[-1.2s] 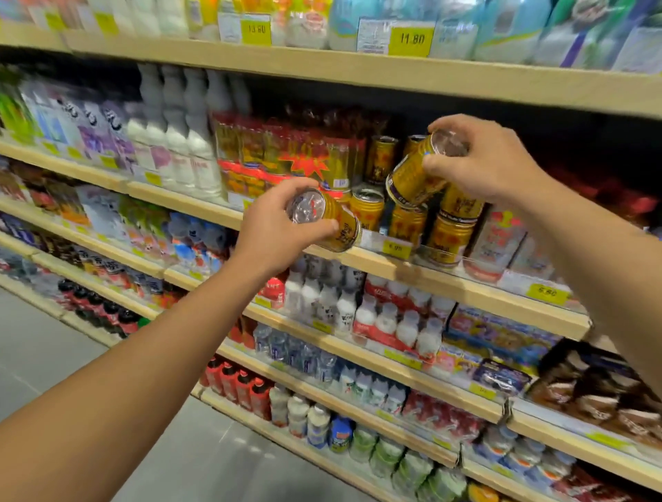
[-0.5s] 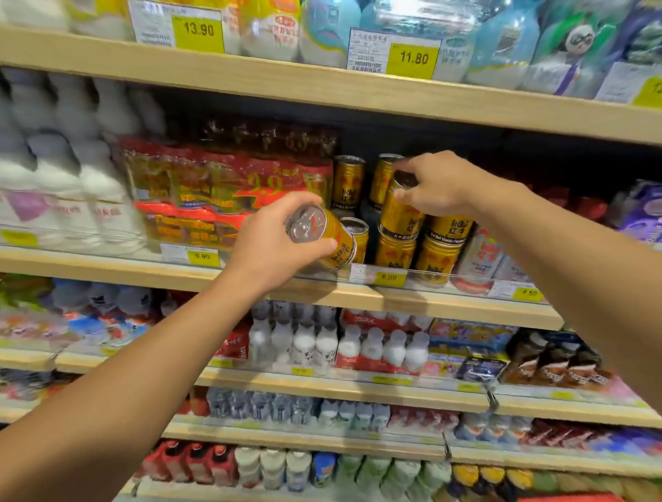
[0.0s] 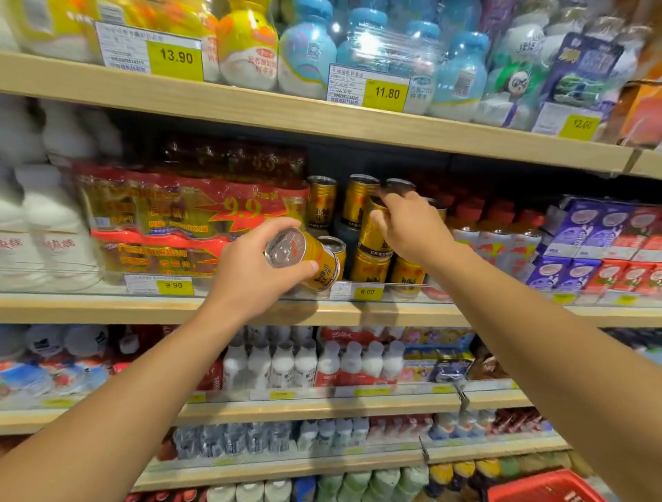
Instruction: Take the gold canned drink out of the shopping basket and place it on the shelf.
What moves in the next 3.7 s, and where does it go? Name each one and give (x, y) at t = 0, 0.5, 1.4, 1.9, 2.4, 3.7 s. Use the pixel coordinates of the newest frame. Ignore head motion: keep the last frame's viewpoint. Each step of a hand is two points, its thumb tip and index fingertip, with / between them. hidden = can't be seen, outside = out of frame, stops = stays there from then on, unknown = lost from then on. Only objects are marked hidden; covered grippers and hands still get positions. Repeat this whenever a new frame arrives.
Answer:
gold drink can: (304, 257) (304, 257) (331, 222) (341, 223) (338, 223) (335, 222)
left hand: (317, 261)/(301, 220) (316, 260)/(300, 222) (347, 223)/(331, 181) (352, 220)/(357, 184) (348, 214)/(358, 183) (344, 218)/(333, 195)
right hand: (373, 210)/(381, 200) (386, 224)/(385, 197) (389, 222)/(394, 198) stops

